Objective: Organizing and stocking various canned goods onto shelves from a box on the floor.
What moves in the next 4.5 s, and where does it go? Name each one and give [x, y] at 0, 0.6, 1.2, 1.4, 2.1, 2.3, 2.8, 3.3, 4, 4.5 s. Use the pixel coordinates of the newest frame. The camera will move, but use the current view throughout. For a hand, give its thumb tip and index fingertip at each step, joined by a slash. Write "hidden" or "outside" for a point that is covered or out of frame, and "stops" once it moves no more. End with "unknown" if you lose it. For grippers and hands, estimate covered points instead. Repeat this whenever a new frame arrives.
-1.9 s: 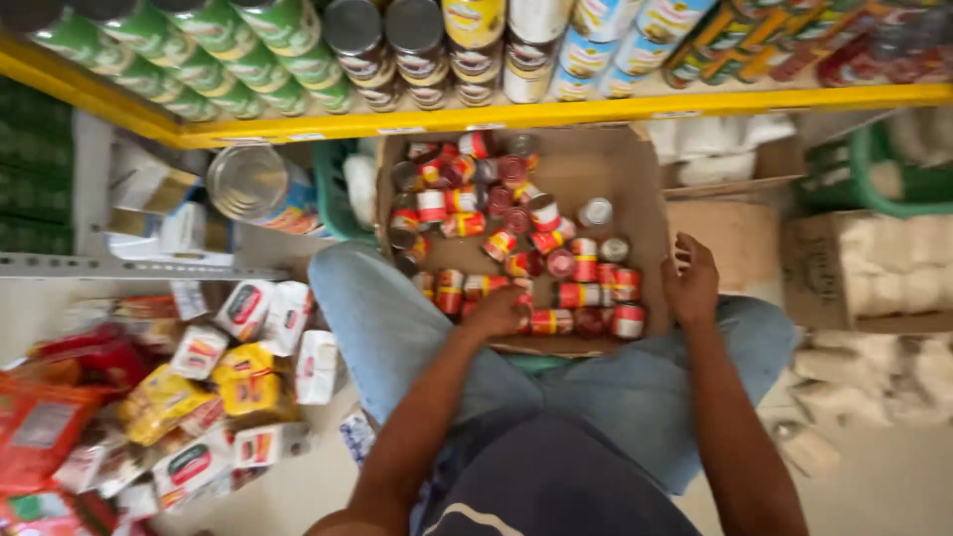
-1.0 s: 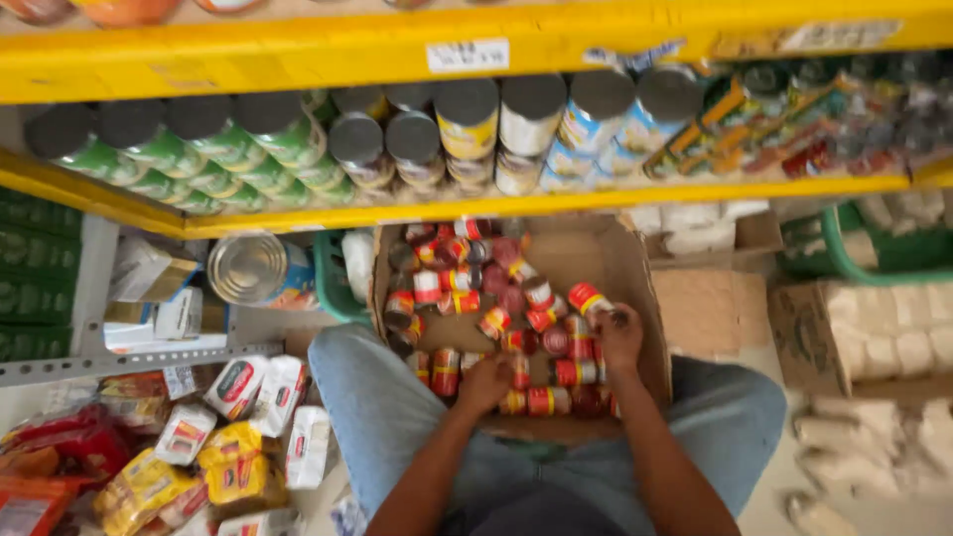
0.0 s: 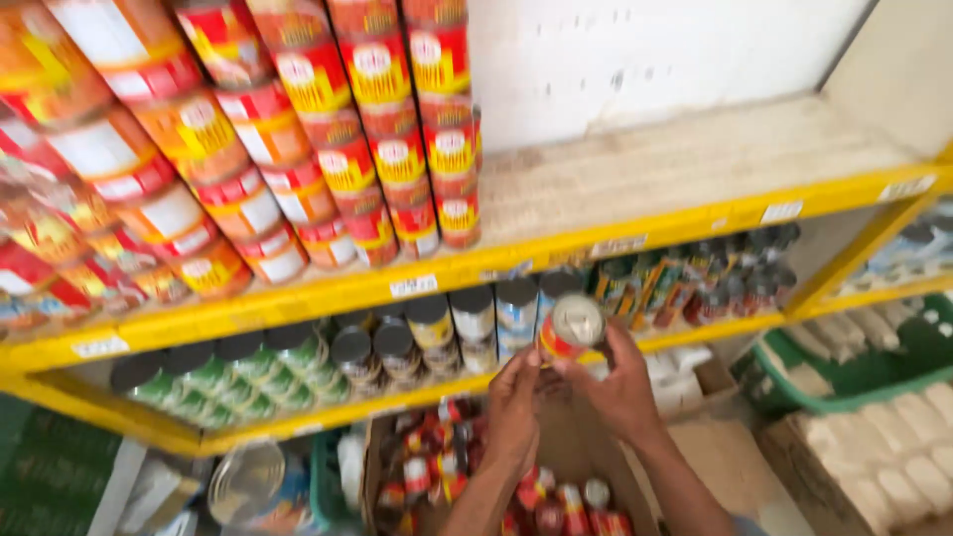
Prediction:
red and yellow Karne Norte can: [572, 332] [491, 90] [473, 89] [469, 75] stops
red and yellow Karne Norte can: hidden hidden hidden hidden hidden hidden [625, 535] [593, 526] outside [558, 526]
left hand: [531, 357]/[549, 350] [501, 142]/[495, 122] [495, 143]/[487, 129] [513, 144]/[498, 130] [515, 465]/[515, 459] [512, 534]/[518, 528] outside outside outside outside
right hand: [558, 361]/[574, 317] [482, 116]/[492, 88] [482, 139]/[491, 124] [516, 140]/[511, 115] [621, 377]/[615, 364] [634, 433]/[630, 420] [638, 510]/[633, 497] [600, 533]/[591, 514] outside/[565, 531] [563, 517]/[561, 502]

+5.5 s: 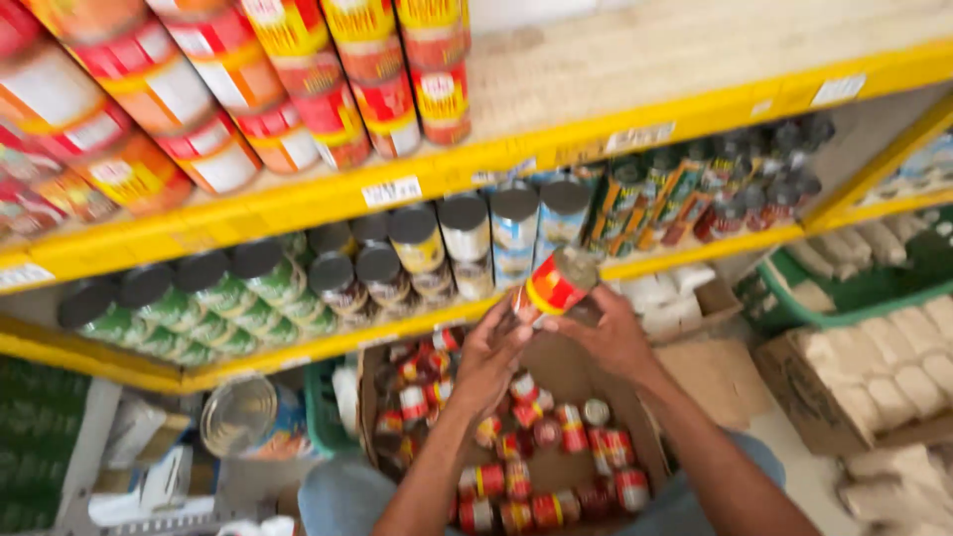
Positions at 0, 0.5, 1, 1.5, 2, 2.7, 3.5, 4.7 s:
red and yellow Karne Norte can: [554, 286] outside outside outside outside hidden hidden hidden
red and yellow Karne Norte can: [572, 427] [572, 427] [572, 427] [572, 427] [572, 427] [572, 427] hidden [533, 433]
left hand: [526, 331]/[520, 290] [533, 4]/outside outside outside [549, 11]/outside [470, 407]/[463, 374] [525, 478]/[521, 464] [526, 454]/[534, 452]
right hand: [550, 325]/[556, 285] outside outside outside outside [580, 302]/[567, 295] [558, 436]/[557, 393] [547, 426]/[540, 422]

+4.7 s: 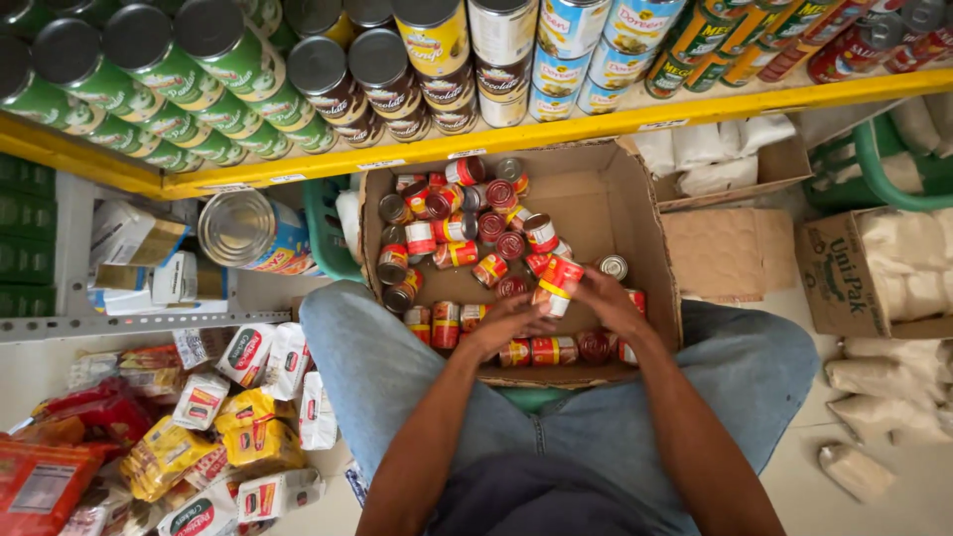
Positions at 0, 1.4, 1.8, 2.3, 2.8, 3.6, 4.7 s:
red and yellow Karne Norte can: [557, 286] [647, 110] outside hidden hidden hidden hidden
left hand: [545, 306]/[552, 303] [578, 159]/[626, 151] outside unknown
right hand: [573, 280]/[563, 274] [606, 168]/[635, 95] outside unknown

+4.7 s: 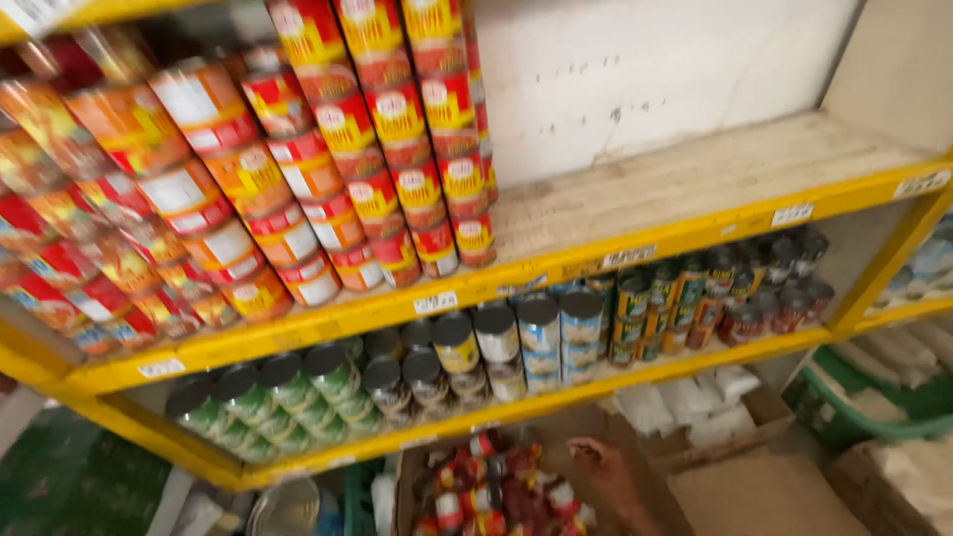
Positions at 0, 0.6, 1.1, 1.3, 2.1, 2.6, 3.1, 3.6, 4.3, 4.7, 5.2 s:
red and yellow Karne Norte can: hidden [577, 517] [577, 517] outside [581, 534] [583, 531] [580, 437] [589, 264] [519, 180] [515, 177] [507, 179]
left hand: outside/[549, 525] outside outside outside outside outside/[558, 530] [573, 473]/[573, 457] [575, 311]/[574, 301] [569, 200]/[533, 191] [559, 193]/[534, 185] [568, 207]/[555, 183]
right hand: [576, 449]/[569, 439] [612, 535]/[603, 522] [585, 527]/[585, 483] outside/[585, 516] outside/[580, 531] outside/[584, 530] [583, 467]/[585, 424] [575, 297]/[590, 257] [520, 210]/[531, 181] [533, 200]/[525, 188] [557, 206]/[546, 181]

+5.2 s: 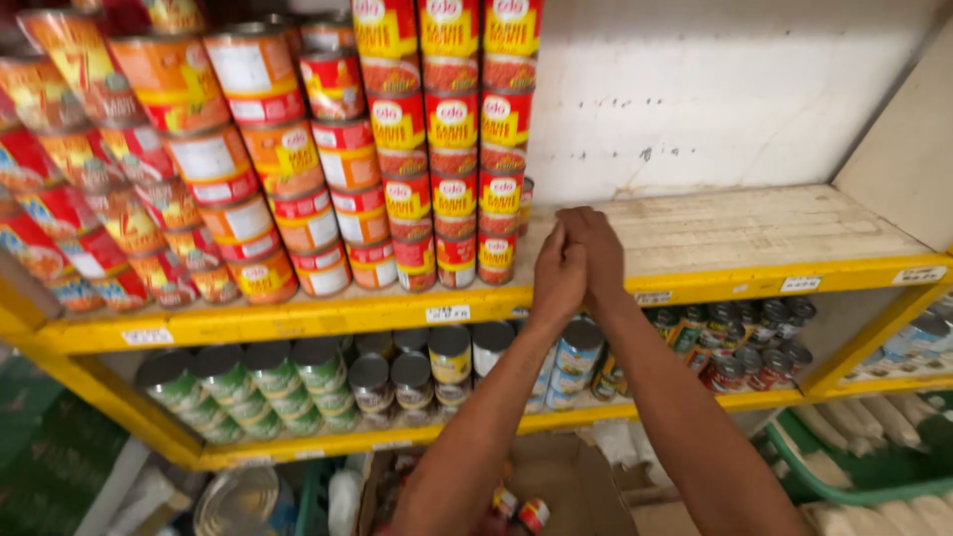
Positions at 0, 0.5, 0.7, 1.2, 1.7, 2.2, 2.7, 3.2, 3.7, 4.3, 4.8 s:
red and yellow Karne Norte can: outside outside outside outside outside outside [483, 520] [527, 476] [584, 343] [551, 156] [539, 151]
left hand: [578, 244]/[569, 219] [484, 465]/[492, 459] outside outside outside outside outside/[472, 519] [521, 509]/[524, 487] [561, 369]/[560, 343] [568, 218]/[531, 193] [534, 212]/[537, 209]
right hand: [567, 241]/[561, 215] [588, 485]/[585, 467] outside outside outside outside outside/[522, 507] [540, 495]/[554, 448] [573, 374]/[584, 337] [544, 183]/[554, 158] [527, 182]/[530, 159]

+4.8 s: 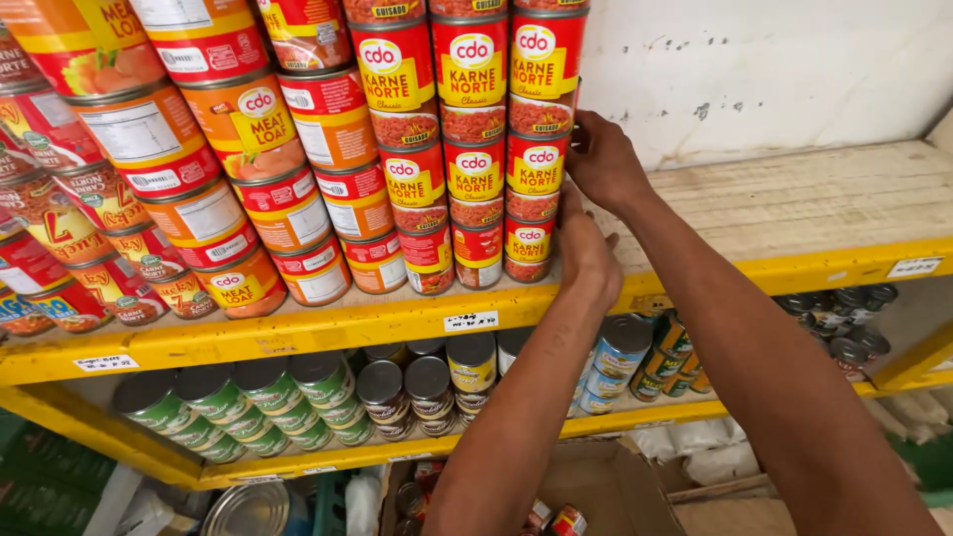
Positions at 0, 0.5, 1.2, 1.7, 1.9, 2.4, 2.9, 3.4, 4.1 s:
red and yellow Karne Norte can: outside outside outside outside outside outside outside outside [556, 522]
left hand: [568, 187]/[568, 182] [569, 184]/[582, 171] [618, 343]/[619, 291] outside outside outside outside outside [523, 488]/[561, 496]
right hand: [559, 148]/[562, 119] [571, 188]/[572, 167] [625, 332]/[621, 303] [565, 479]/[558, 458] [553, 519]/[549, 498] outside/[485, 517] outside outside [568, 534]/[561, 460]

